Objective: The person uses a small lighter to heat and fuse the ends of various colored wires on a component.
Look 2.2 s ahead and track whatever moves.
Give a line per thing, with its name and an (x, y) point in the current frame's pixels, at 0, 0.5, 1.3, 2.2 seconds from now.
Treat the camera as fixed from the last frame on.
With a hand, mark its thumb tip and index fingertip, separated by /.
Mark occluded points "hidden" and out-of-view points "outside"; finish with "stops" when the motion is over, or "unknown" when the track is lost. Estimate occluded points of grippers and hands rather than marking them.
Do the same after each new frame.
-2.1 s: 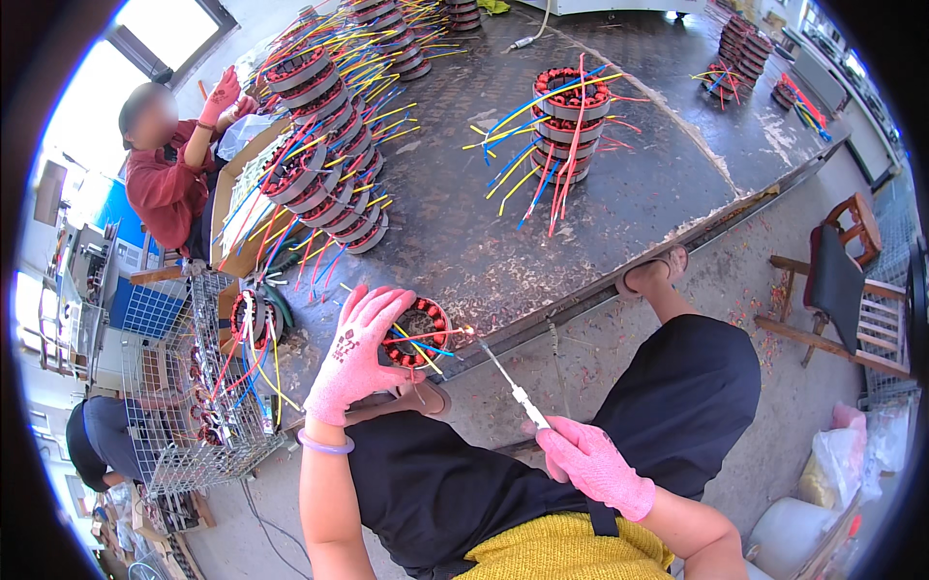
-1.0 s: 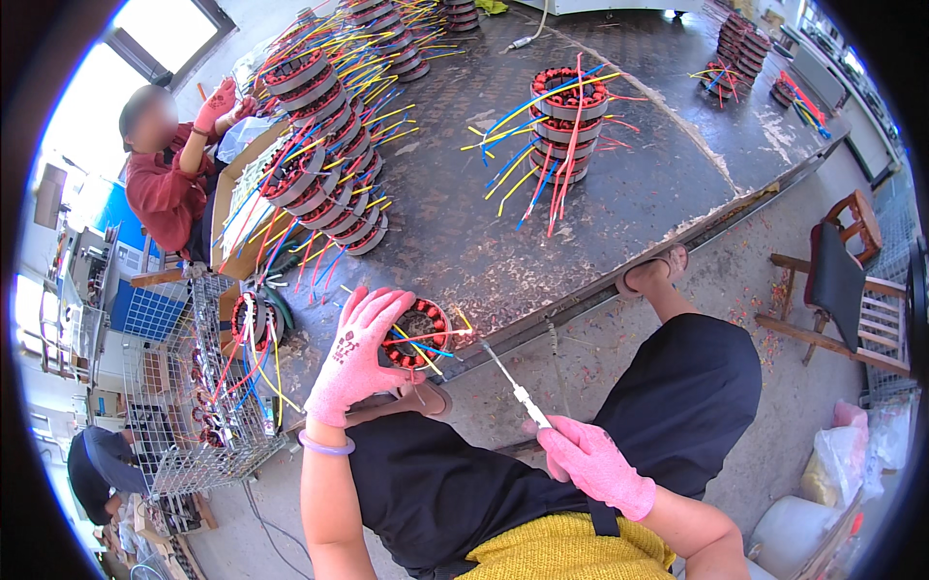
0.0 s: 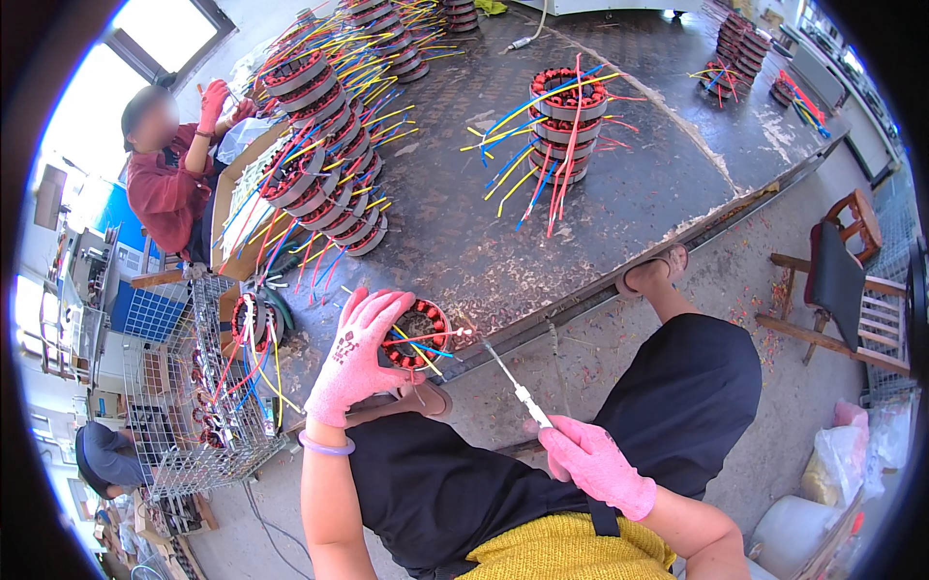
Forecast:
slim gas torch with white handle: (531, 407) (582, 383) (590, 382) (583, 387)
right hand: (542, 433)/(525, 431) (595, 408)/(574, 410) (600, 409)/(581, 402) (594, 415)/(575, 408)

